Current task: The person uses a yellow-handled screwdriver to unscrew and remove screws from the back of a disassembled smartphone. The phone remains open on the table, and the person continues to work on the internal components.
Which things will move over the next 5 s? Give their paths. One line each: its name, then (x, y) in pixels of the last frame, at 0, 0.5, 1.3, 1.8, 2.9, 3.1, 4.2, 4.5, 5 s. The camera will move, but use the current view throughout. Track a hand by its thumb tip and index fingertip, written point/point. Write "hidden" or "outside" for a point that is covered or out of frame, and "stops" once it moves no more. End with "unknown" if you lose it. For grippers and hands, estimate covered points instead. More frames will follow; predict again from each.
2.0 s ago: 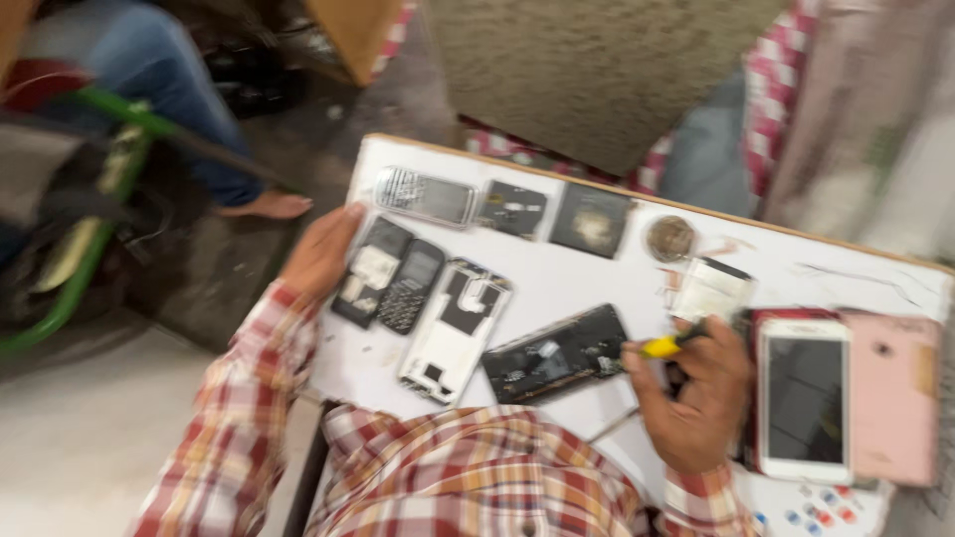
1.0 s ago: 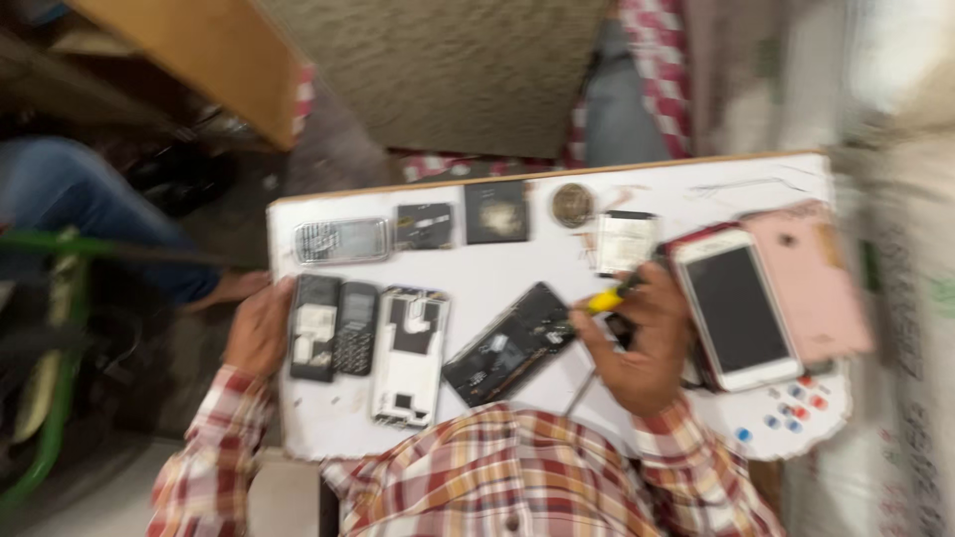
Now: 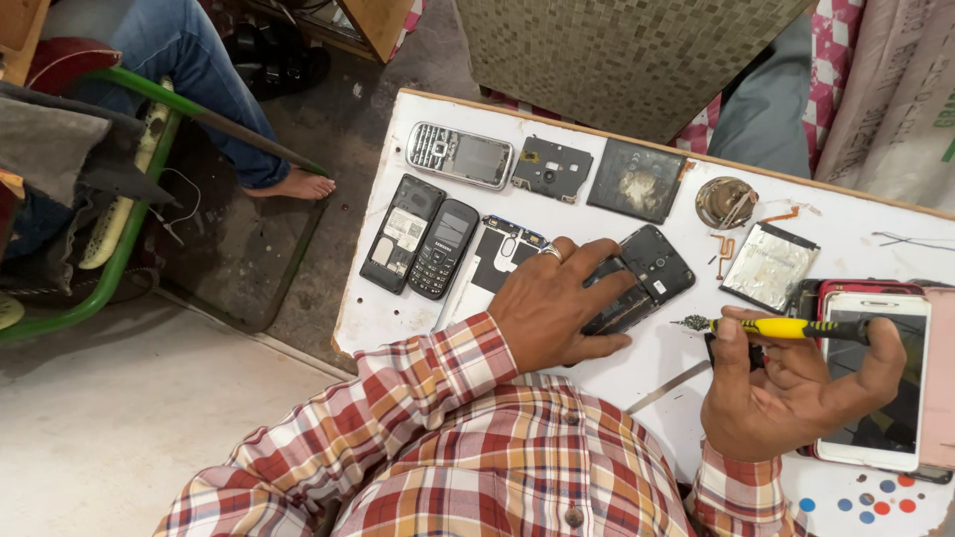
yellow-handled screwdriver: (779, 327) (750, 320) (744, 320) (738, 320) stops
right hand: (737, 331)/(865, 331) (714, 320)/(820, 318) (708, 318)/(806, 316) (704, 320)/(801, 321) (693, 317)/(800, 316) (690, 322)/(799, 312) (691, 319)/(796, 320) (687, 317)/(797, 311) (687, 319)/(799, 305)

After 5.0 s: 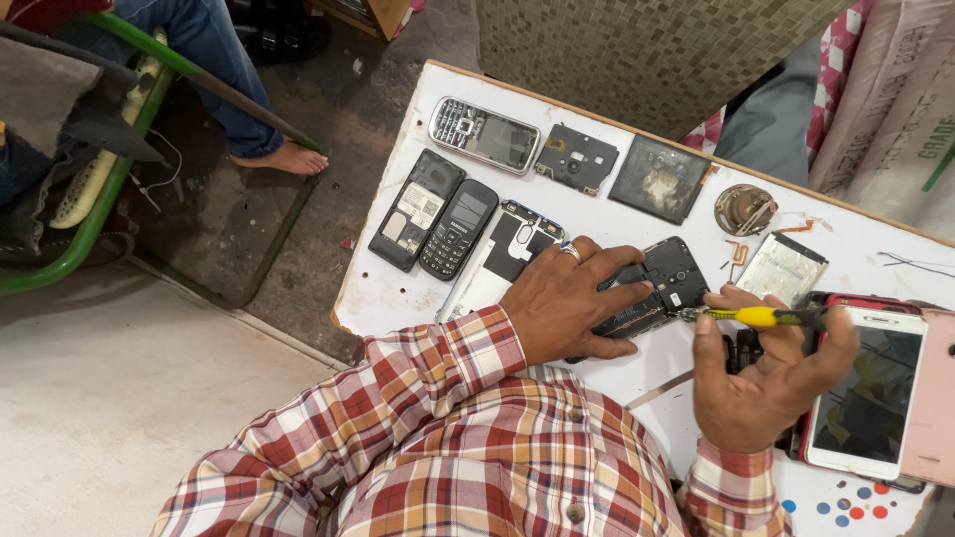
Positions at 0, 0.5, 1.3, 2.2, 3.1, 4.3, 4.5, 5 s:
yellow-handled screwdriver: (757, 316) (756, 319) (754, 320) (748, 320) (767, 320) (756, 322) (754, 323) (780, 328)
right hand: (705, 318)/(827, 309) (701, 321)/(826, 326) (702, 324)/(825, 318) (697, 322)/(820, 320) (723, 323)/(840, 324) (709, 323)/(827, 323) (710, 327)/(826, 324) (725, 328)/(862, 330)

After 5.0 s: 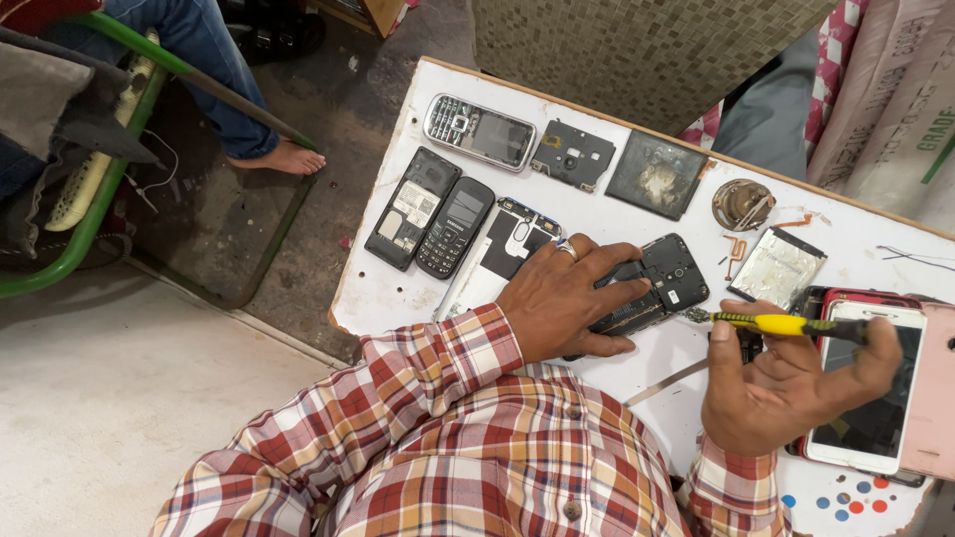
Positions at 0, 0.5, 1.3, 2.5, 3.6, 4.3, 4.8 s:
yellow-handled screwdriver: (779, 324) (788, 319) (802, 315) (837, 335) (832, 337) (832, 339) (821, 338)
opened black smartphone: (637, 292) (645, 289) (657, 293) (638, 298) (638, 303) (640, 306) (640, 296)
left hand: (628, 352)/(640, 289) (661, 347)/(655, 333) (651, 340)/(638, 299) (582, 383)/(584, 302) (572, 381)/(588, 340) (577, 382)/(591, 339) (591, 381)/(595, 333)
right hand: (724, 324)/(862, 325) (732, 329)/(878, 309) (745, 326)/(886, 308) (771, 348)/(881, 350) (774, 352)/(901, 362) (778, 350)/(911, 362) (769, 344)/(905, 344)

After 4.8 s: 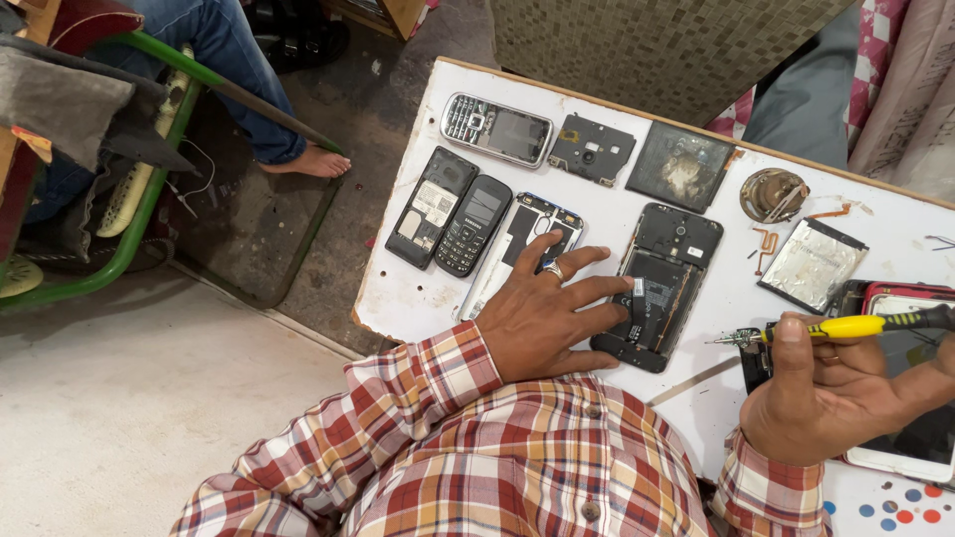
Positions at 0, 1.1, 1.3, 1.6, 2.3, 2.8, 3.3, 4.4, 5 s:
yellow-handled screwdriver: (848, 327) (792, 356) (782, 354) (762, 351) (712, 373) (715, 362) (711, 357) (720, 352) (719, 353)
left hand: (609, 373)/(612, 325) (619, 371)/(630, 311) stops
right hand: (793, 334)/(939, 331) (754, 363)/(871, 353) (746, 361)/(853, 351) (726, 353)/(820, 345) (675, 370)/(760, 380) (673, 357)/(770, 360) (672, 356)/(771, 349) (674, 359)/(788, 344) (676, 360)/(780, 340)

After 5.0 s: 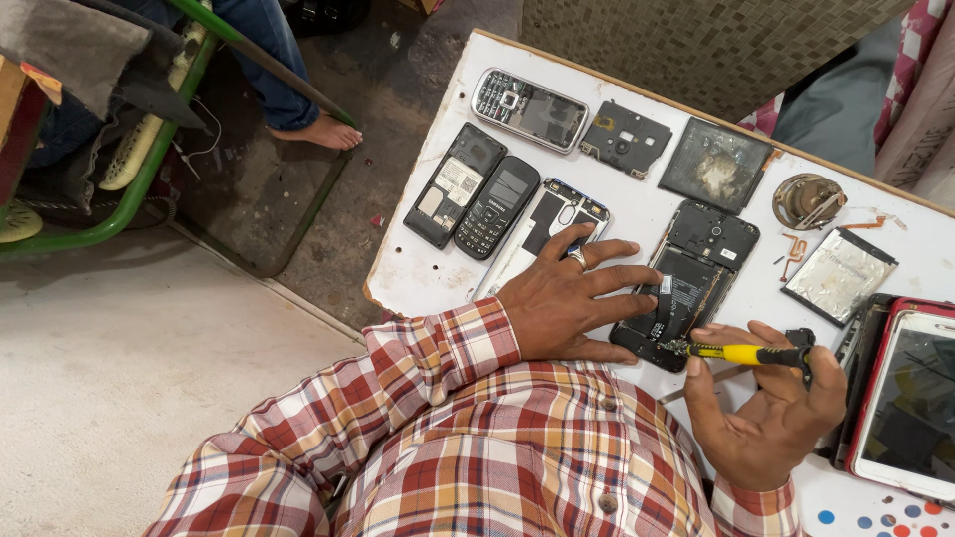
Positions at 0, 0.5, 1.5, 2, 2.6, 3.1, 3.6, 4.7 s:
right hand: (693, 358)/(811, 343) (689, 361)/(808, 346) (702, 360)/(817, 343) (692, 361)/(805, 358) (688, 363)/(805, 363) (694, 359)/(803, 359) (692, 362)/(805, 357) (690, 364)/(800, 363)

